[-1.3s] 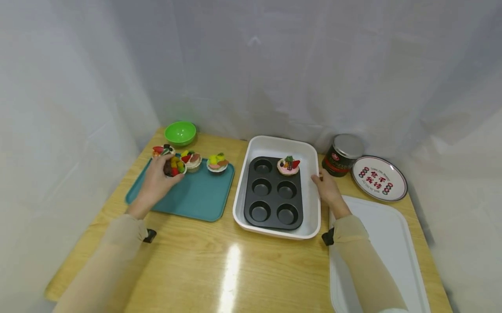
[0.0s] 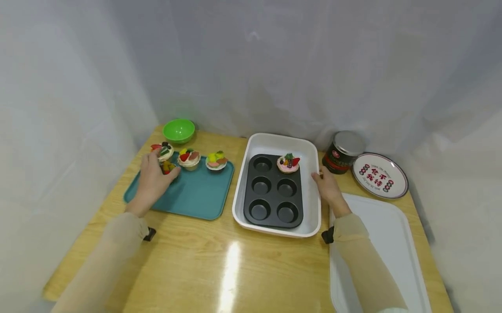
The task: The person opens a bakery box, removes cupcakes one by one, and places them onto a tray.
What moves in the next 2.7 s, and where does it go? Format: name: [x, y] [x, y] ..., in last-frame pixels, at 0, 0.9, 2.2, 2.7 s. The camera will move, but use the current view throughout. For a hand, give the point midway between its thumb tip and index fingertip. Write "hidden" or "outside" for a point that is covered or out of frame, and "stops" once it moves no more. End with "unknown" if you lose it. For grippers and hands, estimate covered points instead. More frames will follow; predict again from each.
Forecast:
chocolate cupcake with fruit topping: [167, 170] [185, 177] [169, 180] [169, 180]
left hand: [167, 158] [187, 176] [181, 144] [248, 119]

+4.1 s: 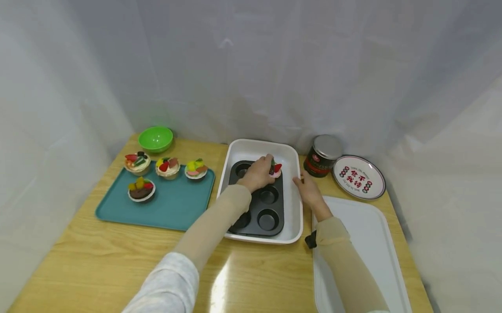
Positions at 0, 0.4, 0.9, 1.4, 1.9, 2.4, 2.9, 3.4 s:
pink cupcake with strawberry topping: [273, 170] [273, 168] [269, 158] [250, 153] [215, 156] [174, 172] [173, 185] [175, 186]
left hand: [267, 169] [266, 166] [263, 158] [245, 152] [211, 155] [171, 169] [170, 183] [172, 183]

